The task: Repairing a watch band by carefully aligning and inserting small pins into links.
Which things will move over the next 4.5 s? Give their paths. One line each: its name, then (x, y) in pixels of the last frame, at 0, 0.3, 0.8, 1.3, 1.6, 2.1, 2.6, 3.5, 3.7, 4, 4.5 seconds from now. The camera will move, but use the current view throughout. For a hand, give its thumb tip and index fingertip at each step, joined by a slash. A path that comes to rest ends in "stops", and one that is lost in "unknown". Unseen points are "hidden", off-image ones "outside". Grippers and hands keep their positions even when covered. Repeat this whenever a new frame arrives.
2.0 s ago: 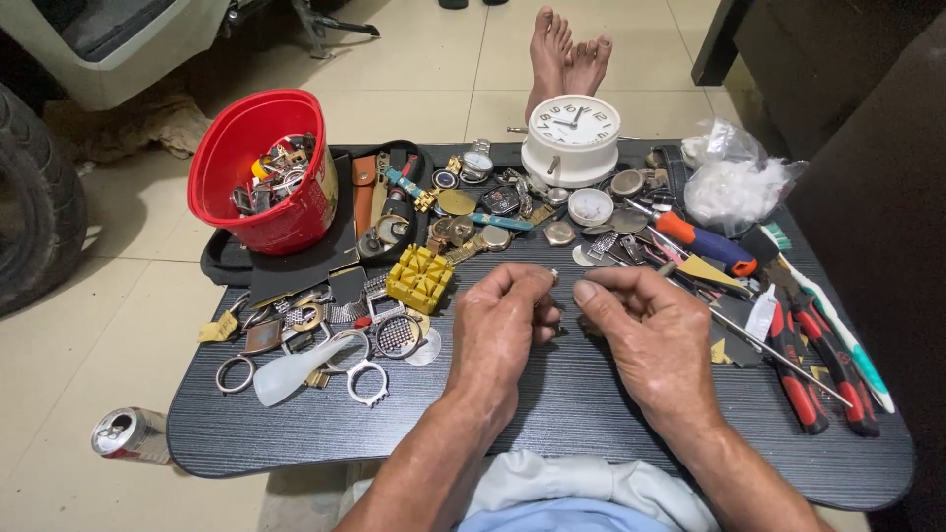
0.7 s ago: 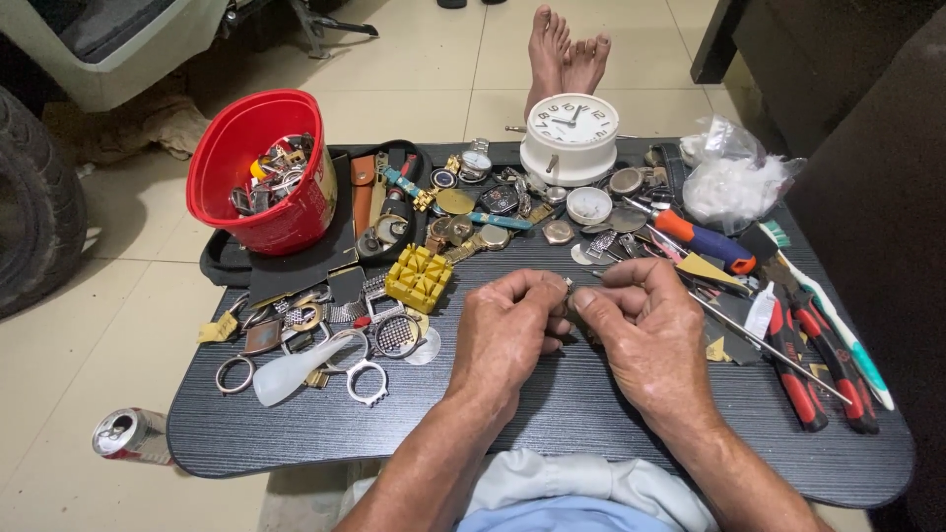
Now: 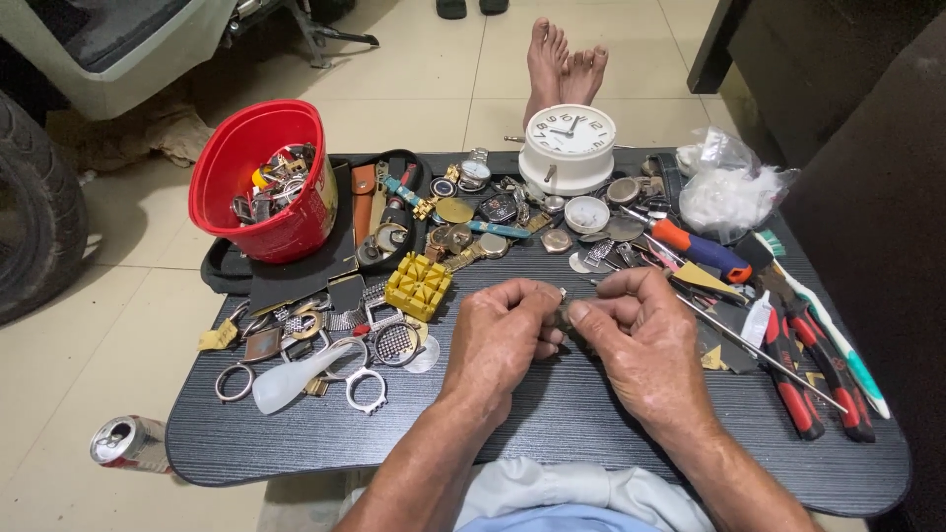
right hand: (577, 309)/(603, 290) (578, 310)/(605, 290) (577, 310)/(579, 279) (582, 315)/(570, 288) (579, 315)/(591, 275) (577, 316)/(594, 281) (577, 317)/(596, 284) (583, 305)/(579, 283) (572, 309)/(579, 294) (555, 317)/(564, 303) (555, 317)/(564, 306)

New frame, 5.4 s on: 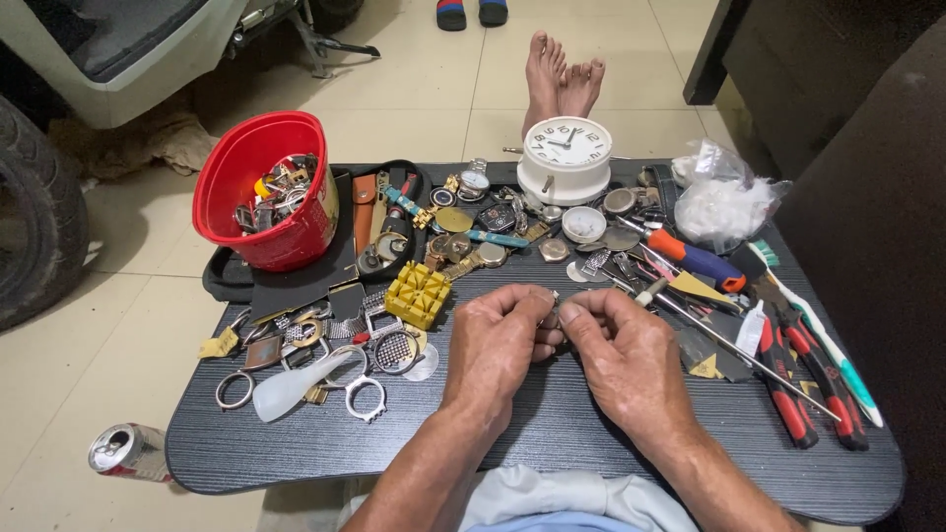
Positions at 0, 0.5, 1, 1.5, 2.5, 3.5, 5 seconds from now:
right hand: (570, 318)/(566, 316) (571, 317)/(567, 318) (573, 317)/(568, 316) (572, 316)/(568, 317) (571, 321)/(572, 308) (576, 317)/(564, 296) (561, 332)/(557, 324)

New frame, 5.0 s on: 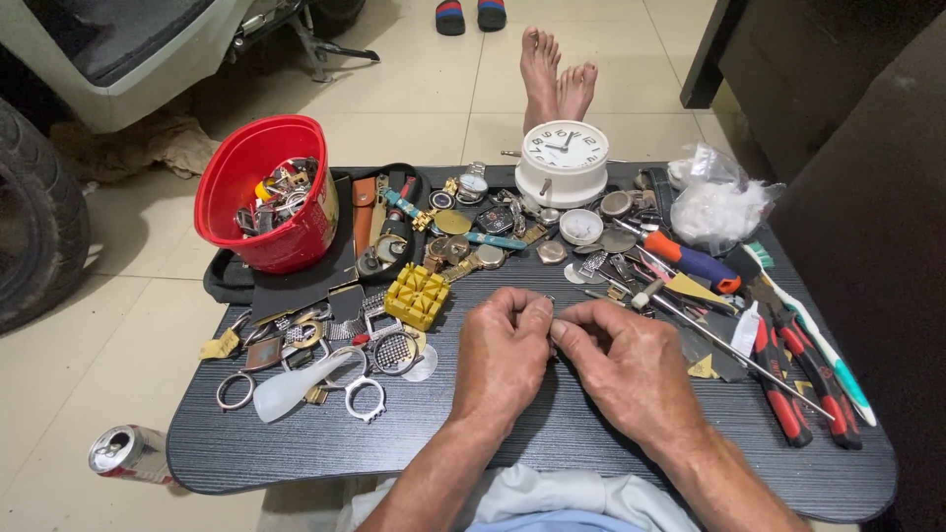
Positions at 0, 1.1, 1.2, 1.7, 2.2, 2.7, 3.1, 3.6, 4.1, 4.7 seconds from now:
left hand: (544, 310)/(548, 313) (546, 307)/(557, 309) (547, 307)/(557, 308) (547, 305)/(557, 307) (552, 307)/(563, 312) (548, 312)/(562, 318) (549, 315)/(562, 330) (549, 352)/(573, 340) (565, 333)/(568, 319) (554, 340)/(560, 329)
right hand: (560, 336)/(556, 328) (573, 315)/(567, 317) (571, 315)/(567, 320) (572, 315)/(568, 319) (569, 319)/(568, 324) (554, 328)/(560, 297) (556, 328)/(557, 311) (565, 328)/(567, 317) (578, 320)/(568, 321) (570, 330)/(568, 316)

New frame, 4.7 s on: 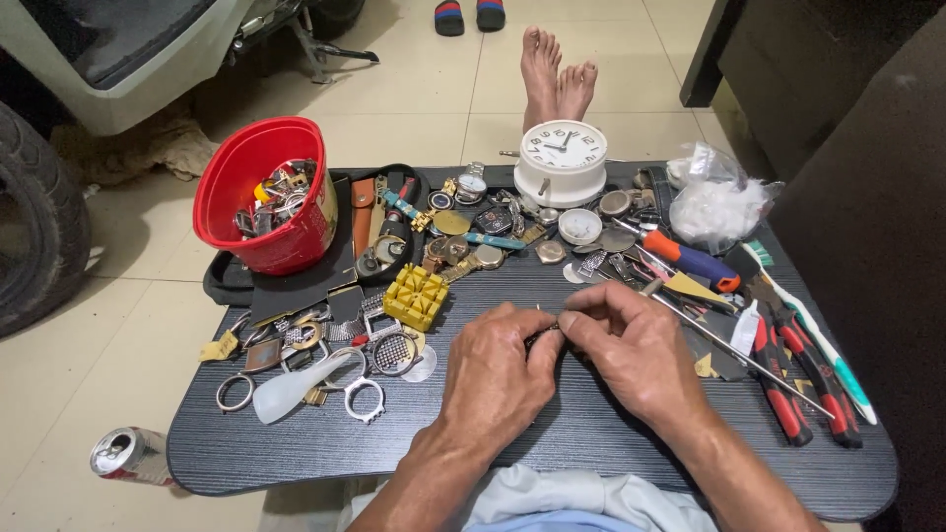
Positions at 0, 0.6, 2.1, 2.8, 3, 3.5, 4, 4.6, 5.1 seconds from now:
metal link watch band: (541, 334) (541, 343) (540, 343) (536, 339) (541, 332) (545, 340) (527, 322) (517, 322) (517, 322)
small metal-handled hammer: (738, 353) (738, 353) (649, 363) (655, 360) (651, 355) (644, 361) (626, 350) (613, 342) (613, 344)
left hand: (552, 339)/(559, 327) (550, 342)/(551, 340) (550, 342)/(548, 341) (552, 341)/(551, 346) (549, 336)/(548, 327) (558, 347)/(554, 343) (519, 328)/(520, 324) stops
right hand: (569, 328)/(567, 314) (596, 317)/(597, 303) (609, 344)/(604, 339) (616, 340)/(614, 331) (607, 331)/(616, 321) (578, 338)/(586, 335) (563, 318)/(571, 320) (571, 314)/(570, 308) (571, 313)/(570, 309)

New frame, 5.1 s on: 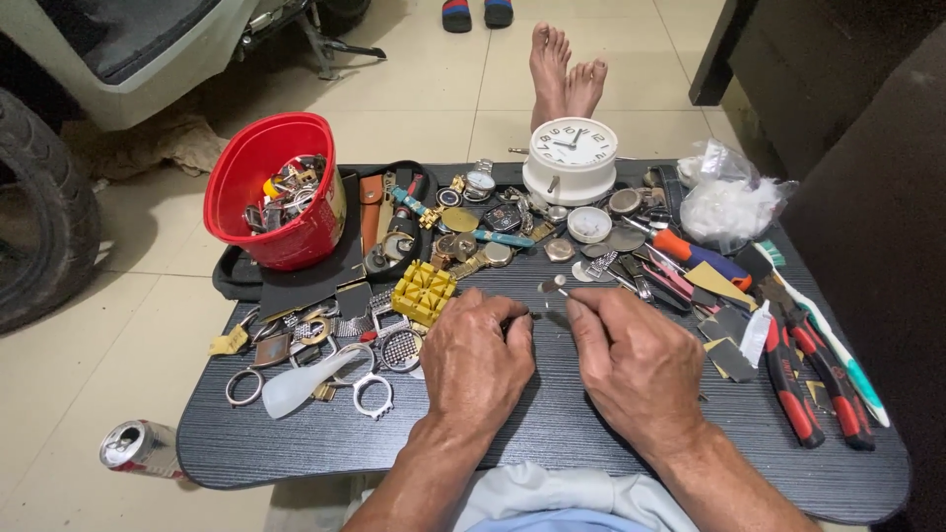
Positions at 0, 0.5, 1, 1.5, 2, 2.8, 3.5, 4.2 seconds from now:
metal link watch band: (523, 318) (521, 318) (521, 312) (512, 304) (501, 296) (519, 300) (521, 297) (543, 307)
small metal-handled hammer: (621, 340) (618, 340) (625, 341) (648, 350) (683, 338) (701, 346) stops
left hand: (519, 322)/(520, 322) (519, 322)/(518, 320) (515, 319)/(517, 317) (516, 309)/(523, 298) (515, 299)/(520, 278) (517, 305)/(515, 275) (516, 301)/(516, 275) (540, 316)/(544, 277)
right hand: (578, 308)/(577, 305) (576, 306)/(572, 306) (581, 309)/(578, 307) (599, 300)/(602, 295) (639, 301)/(632, 290) (658, 297)/(652, 292) (601, 345)/(583, 322) (580, 329)/(581, 298)

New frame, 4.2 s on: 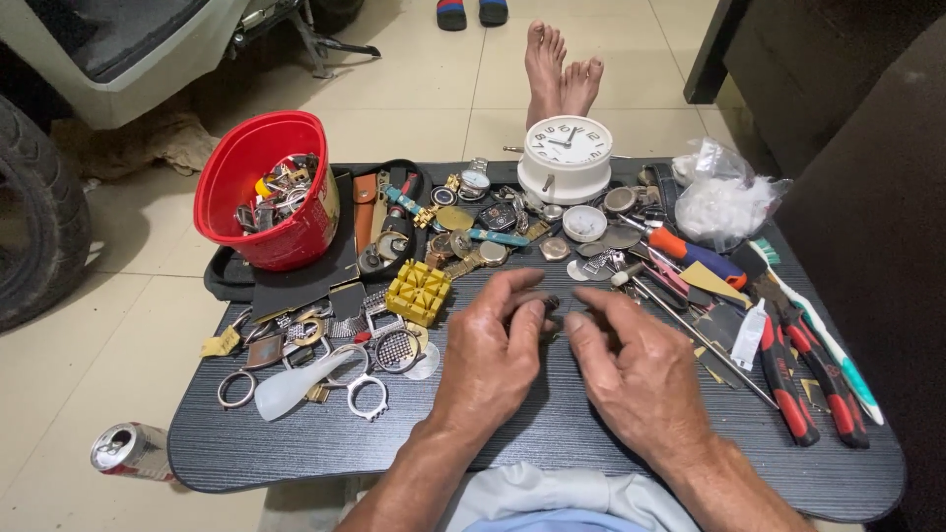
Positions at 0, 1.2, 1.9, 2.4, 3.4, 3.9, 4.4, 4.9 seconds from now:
metal link watch band: (541, 304) (530, 303) (525, 300) (527, 317) (542, 324) (545, 319) (545, 307) (536, 304)
thin metal pin tool: (605, 300) (605, 300) (605, 300) (603, 332) hidden hidden hidden hidden
left hand: (538, 313)/(542, 274) (534, 312)/(532, 283) (533, 314)/(538, 291) (554, 313)/(552, 297) (567, 334)/(579, 310) (545, 322)/(538, 268) (544, 313)/(519, 259) (515, 280)/(502, 249)
right hand: (578, 326)/(579, 296) (636, 281)/(631, 272) (646, 308)/(655, 319) (621, 305)/(610, 301) (585, 324)/(583, 305) (605, 316)/(587, 293) (608, 309)/(585, 293) (563, 353)/(555, 348)

